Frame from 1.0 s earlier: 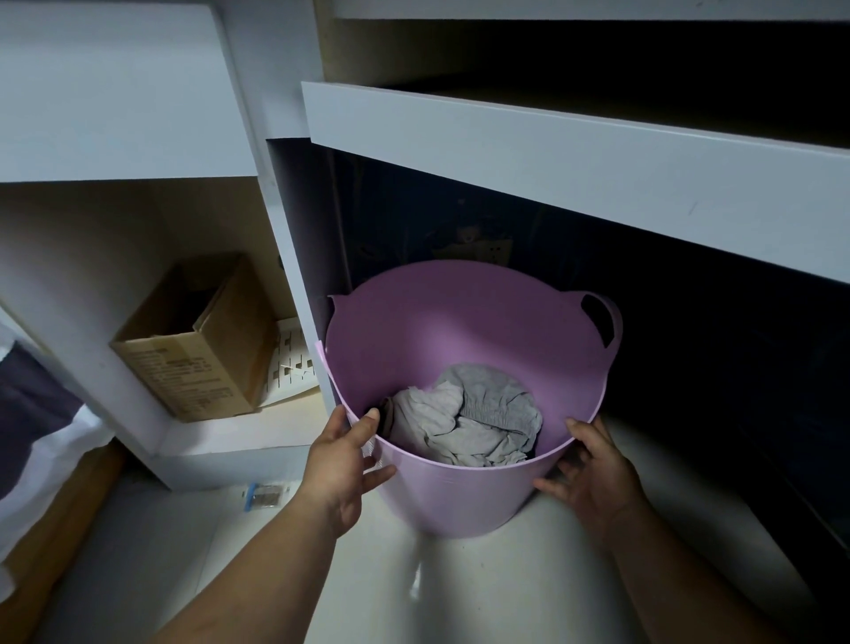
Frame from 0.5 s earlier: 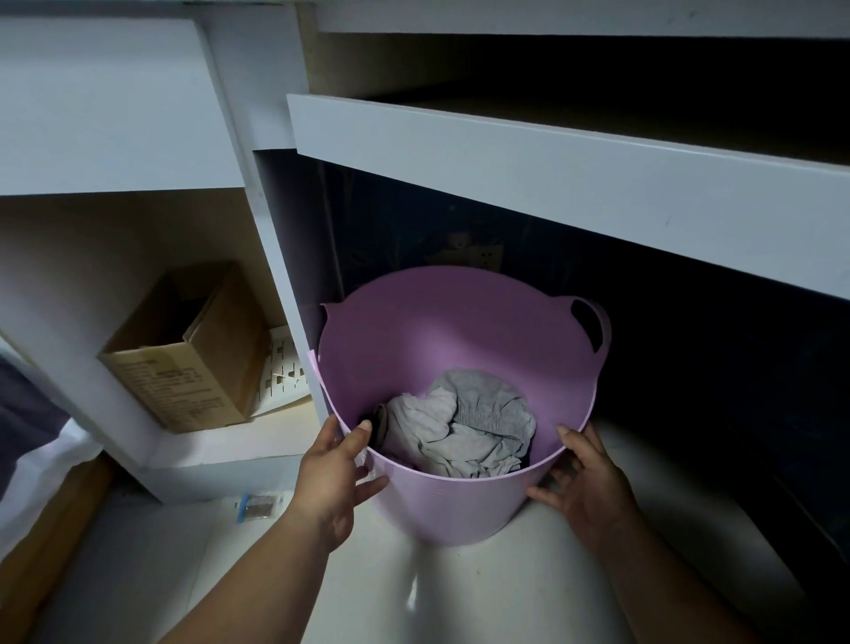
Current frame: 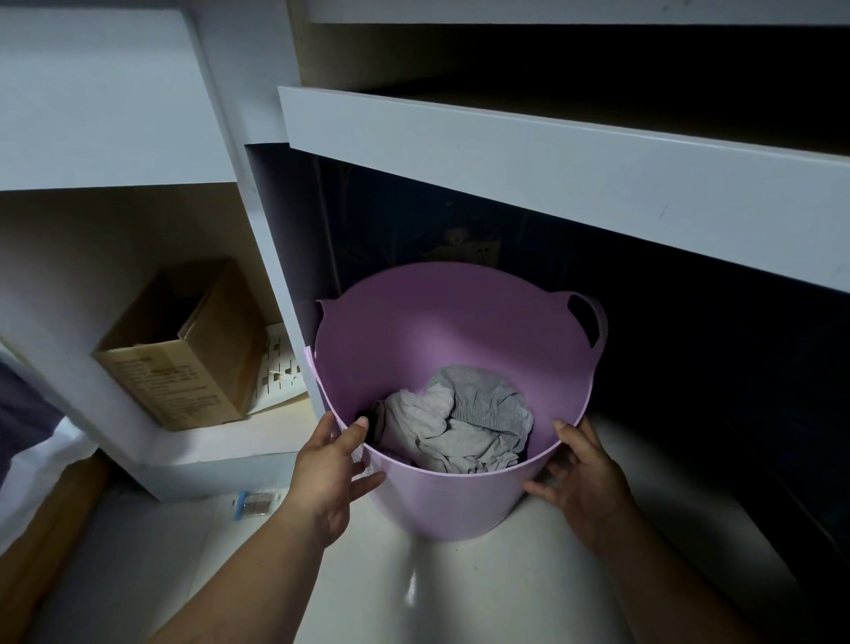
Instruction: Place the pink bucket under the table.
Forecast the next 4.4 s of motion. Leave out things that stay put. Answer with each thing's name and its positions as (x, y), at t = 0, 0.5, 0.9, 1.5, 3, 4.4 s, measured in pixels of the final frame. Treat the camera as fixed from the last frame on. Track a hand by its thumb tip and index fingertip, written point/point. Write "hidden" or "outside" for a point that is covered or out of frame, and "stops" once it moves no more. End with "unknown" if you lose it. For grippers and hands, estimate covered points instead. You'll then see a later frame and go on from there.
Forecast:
left hand: (369, 420)/(367, 407) (370, 423)/(364, 408) (371, 423)/(368, 407) (368, 420)/(364, 406) (364, 419)/(361, 405) (360, 411)/(334, 403)

